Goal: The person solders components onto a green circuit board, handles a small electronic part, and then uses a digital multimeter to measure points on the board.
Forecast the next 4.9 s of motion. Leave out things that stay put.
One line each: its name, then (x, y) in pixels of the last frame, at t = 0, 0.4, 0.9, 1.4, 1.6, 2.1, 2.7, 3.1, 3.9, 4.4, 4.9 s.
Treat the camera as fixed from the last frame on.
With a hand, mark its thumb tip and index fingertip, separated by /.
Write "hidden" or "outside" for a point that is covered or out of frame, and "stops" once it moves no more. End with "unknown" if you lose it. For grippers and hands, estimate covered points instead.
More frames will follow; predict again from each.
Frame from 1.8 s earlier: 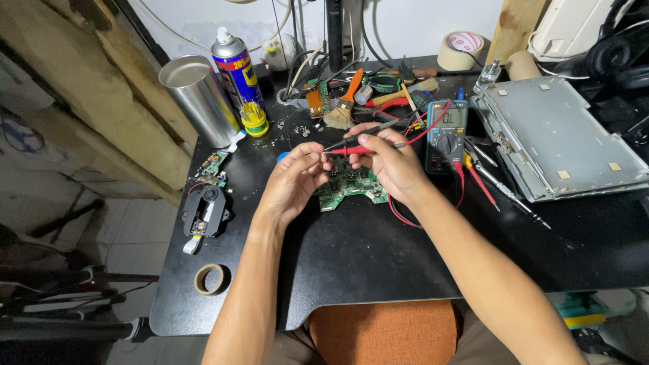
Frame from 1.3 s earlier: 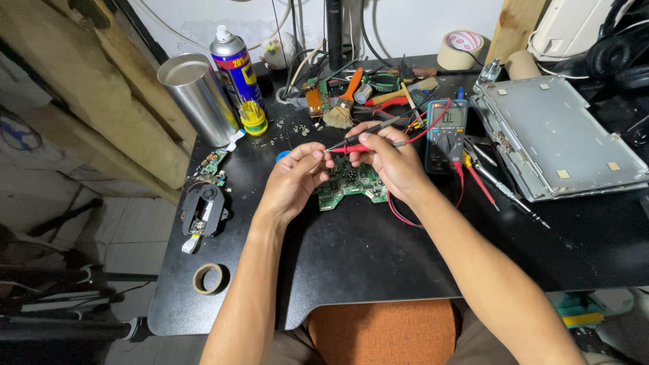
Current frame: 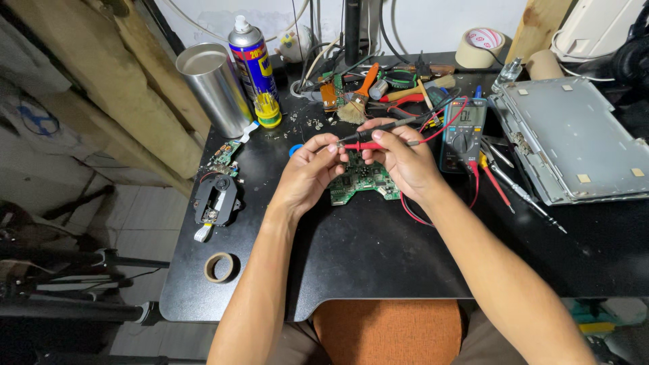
green circuit board: (364, 176) (364, 176) (364, 176) (364, 176) (364, 176) (364, 176) (364, 176) (364, 176) (355, 174) (351, 148) (347, 143)
red and black multimeter probes: (368, 140) (372, 139) (375, 140) (427, 169) (432, 183) (406, 167) stops
tiny electronic component: (338, 145) (339, 146) (340, 147) (331, 144) (334, 146) (321, 145) (349, 157) (352, 158) (374, 169) (363, 156) (361, 152)
left hand: (333, 146)/(339, 141) (334, 147)/(339, 142) (335, 148)/(340, 144) (327, 145)/(334, 137) (329, 146)/(335, 140) (317, 144)/(321, 139) (347, 157)/(347, 154) (348, 161)/(350, 156) (337, 157)/(318, 147) (314, 139)/(329, 137) (308, 136)/(326, 128)
right hand: (378, 135)/(366, 129) (378, 134)/(365, 131) (380, 134)/(369, 132) (414, 158)/(400, 160) (412, 181)/(417, 169) (372, 180)/(372, 146) (352, 168)/(349, 152) (359, 163)/(357, 155) (376, 173)/(376, 167) (369, 160)/(369, 153) (365, 156)/(365, 148)

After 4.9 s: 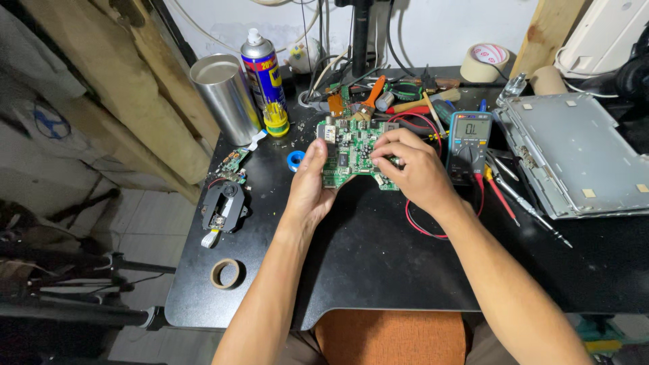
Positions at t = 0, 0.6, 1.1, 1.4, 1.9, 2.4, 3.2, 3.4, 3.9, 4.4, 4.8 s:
green circuit board: (357, 150) (333, 100) (328, 88) (329, 90) (334, 95) stops
tiny electronic component: (371, 158) (348, 105) (339, 90) (340, 96) (342, 100) stops
left hand: (320, 142)/(337, 135) (300, 106)/(314, 100) (290, 87)/(310, 76) (292, 95)/(315, 85) (299, 101)/(315, 90) (292, 100)/(312, 90) stops
right hand: (375, 162)/(375, 155) (351, 107)/(353, 96) (344, 93)/(346, 84) (344, 101)/(344, 90) (345, 104)/(348, 96) (346, 104)/(346, 96) (345, 106)/(349, 97) stops

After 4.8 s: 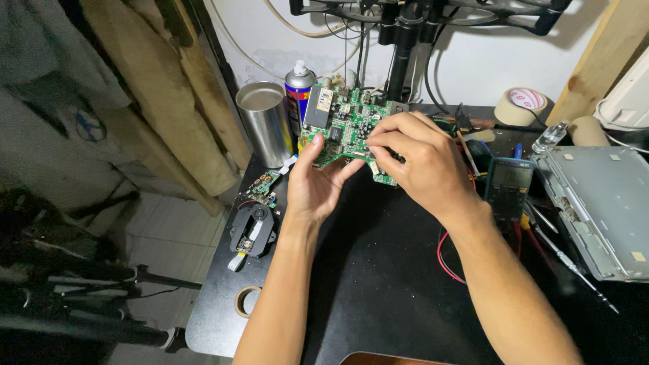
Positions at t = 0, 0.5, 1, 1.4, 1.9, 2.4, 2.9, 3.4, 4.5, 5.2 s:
green circuit board: (354, 131) (353, 139) (353, 131) (346, 118) (352, 118) (350, 117) (350, 123) (360, 124) (351, 131) (355, 128)
left hand: (316, 138)/(334, 128) (305, 132)/(331, 122) (310, 131)/(331, 121) (325, 139)/(331, 124) (327, 141)/(336, 123) (325, 142)/(334, 123) (319, 141)/(336, 123) (327, 146)/(342, 131) (354, 150)/(337, 129) (358, 153)/(341, 140)
right hand: (374, 150)/(374, 140) (381, 152)/(370, 145) (371, 157)/(370, 146) (369, 145)/(366, 129) (374, 140)/(374, 128) (372, 144)/(369, 129) (382, 140)/(378, 129) (375, 137)/(396, 99) (369, 143)/(380, 126) (380, 139)/(380, 132)

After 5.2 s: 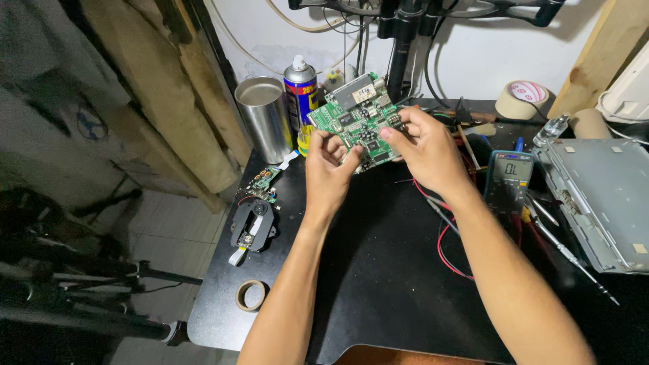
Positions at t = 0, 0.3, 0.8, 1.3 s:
green circuit board: (359, 122) (358, 122) (393, 144) (401, 156)
left hand: (361, 146)/(345, 134) (356, 146)/(343, 135) (365, 161)/(362, 138) (392, 159)/(357, 140)
right hand: (384, 132)/(384, 126) (381, 134)/(383, 128) (441, 101)/(392, 137) (440, 162)/(421, 161)

